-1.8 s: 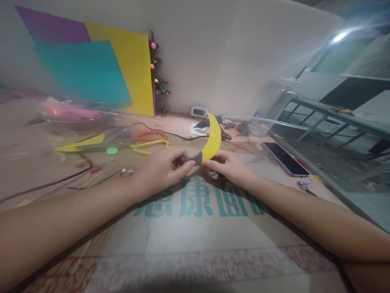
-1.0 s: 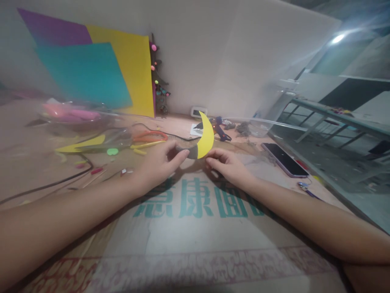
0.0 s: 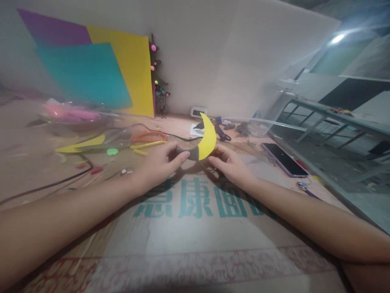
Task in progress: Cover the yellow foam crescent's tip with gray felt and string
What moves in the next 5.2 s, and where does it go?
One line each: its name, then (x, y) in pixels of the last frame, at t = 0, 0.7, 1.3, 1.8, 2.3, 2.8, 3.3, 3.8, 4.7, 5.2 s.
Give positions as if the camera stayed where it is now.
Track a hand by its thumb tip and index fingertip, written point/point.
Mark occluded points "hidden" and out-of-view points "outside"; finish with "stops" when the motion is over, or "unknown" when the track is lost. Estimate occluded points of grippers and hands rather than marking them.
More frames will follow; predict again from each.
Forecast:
yellow foam crescent with gray tip and string: (208, 142) (209, 144) (210, 145) (210, 145) (210, 145) (209, 146) (210, 150) (205, 145) (205, 146) (205, 155)
right hand: (208, 158)/(204, 155) (211, 162)/(202, 148) (214, 164)/(211, 154) (214, 163)/(210, 153) (212, 160)/(209, 152) (211, 160)/(208, 152) (214, 146)/(217, 149) (215, 147)/(212, 148) (223, 154)/(217, 147) unknown

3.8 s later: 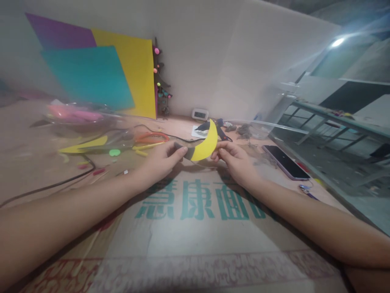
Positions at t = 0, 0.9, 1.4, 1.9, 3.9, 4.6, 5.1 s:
yellow foam crescent with gray tip and string: (207, 147) (207, 147) (206, 157) (207, 159) (202, 153) stops
blue hot glue gun: (219, 129) (219, 129) (219, 129) (212, 123) (212, 168) stops
right hand: (217, 149)/(214, 150) (224, 156)/(218, 149) unknown

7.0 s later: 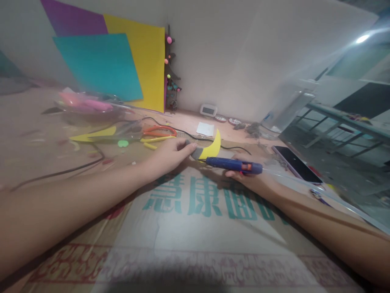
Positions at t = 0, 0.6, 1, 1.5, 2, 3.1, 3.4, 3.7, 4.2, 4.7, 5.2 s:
yellow foam crescent with gray tip and string: (211, 150) (212, 149) (212, 149) (211, 149) (211, 148) (214, 156) (220, 159) (220, 158) (218, 153) (210, 129) (215, 141)
blue hot glue gun: (233, 165) (234, 164) (236, 163) (237, 161) (237, 159) (254, 142) (273, 118) (238, 114) (222, 120) (227, 121) (227, 121)
left hand: (198, 145)/(187, 157) (197, 145)/(186, 157) (198, 145)/(187, 157) (198, 145)/(186, 157) (198, 145)/(187, 158) (198, 146)/(187, 158) (201, 150)/(190, 161) (201, 150)/(190, 161) (198, 146)/(188, 158) (198, 141)/(193, 150) (199, 150)/(192, 157)
right hand: (221, 171)/(232, 172) (225, 167)/(234, 170) (225, 167)/(235, 169) (226, 165)/(238, 168) (227, 164)/(230, 163) (245, 143)/(244, 157) (272, 115)/(254, 130) (233, 118)/(234, 126) (222, 127)/(224, 130) (210, 159)/(207, 156) (208, 163)/(207, 164)

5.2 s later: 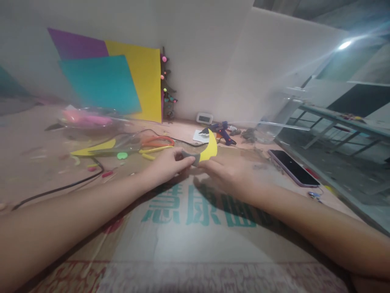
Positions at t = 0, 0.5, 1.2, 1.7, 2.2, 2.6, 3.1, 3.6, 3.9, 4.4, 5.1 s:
yellow foam crescent with gray tip and string: (210, 150) (209, 160) (213, 169) (218, 178) (228, 186) (224, 165) (221, 162) (222, 163) (215, 150) (214, 153) (211, 155)
left hand: (195, 158)/(189, 166) (197, 163)/(190, 169) (199, 170)/(194, 174) (200, 177)/(197, 181) (200, 185)/(196, 187) (202, 170)/(195, 175) (201, 167)/(194, 172) (202, 170)/(195, 173) (198, 161)/(193, 166) (202, 173)/(197, 167) (200, 168)/(195, 173)
right hand: (204, 171)/(203, 172) (210, 161)/(216, 165) (216, 156)/(214, 157) (217, 155)/(218, 157) (219, 157)/(223, 160) (217, 157)/(211, 152) (211, 169)/(205, 164) (212, 169)/(205, 167) (219, 159)/(214, 151) (210, 158)/(212, 170) (207, 163)/(209, 175)

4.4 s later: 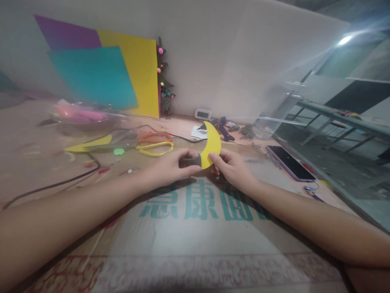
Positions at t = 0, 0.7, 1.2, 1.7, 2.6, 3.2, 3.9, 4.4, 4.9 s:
yellow foam crescent with gray tip and string: (212, 148) (209, 150) (213, 145) (216, 143) (214, 145) (213, 145) (213, 145) (220, 144) (204, 169)
left hand: (201, 168)/(195, 163) (198, 164)/(193, 169) (196, 158)/(193, 163) (194, 151)/(190, 161) (193, 152)/(190, 160) (194, 152)/(190, 160) (194, 152)/(190, 160) (193, 144)/(183, 161) (190, 148)/(185, 157)
right hand: (208, 153)/(211, 165) (205, 158)/(207, 170) (209, 152)/(212, 165) (210, 149)/(212, 161) (209, 151)/(211, 164) (209, 151)/(212, 164) (209, 151)/(211, 165) (214, 152)/(216, 164) (211, 154)/(210, 144)

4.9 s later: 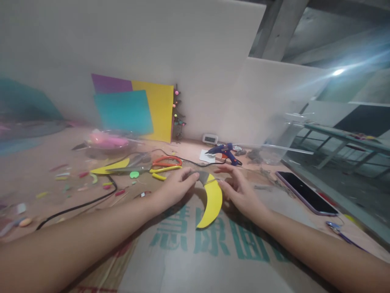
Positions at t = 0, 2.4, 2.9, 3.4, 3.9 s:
blue hot glue gun: (225, 151) (223, 149) (237, 146) (249, 187) (242, 202)
right hand: (220, 181)/(218, 171) (222, 157)/(223, 157) (230, 155)/(226, 157) (240, 191)/(237, 192) (232, 207)/(240, 207)

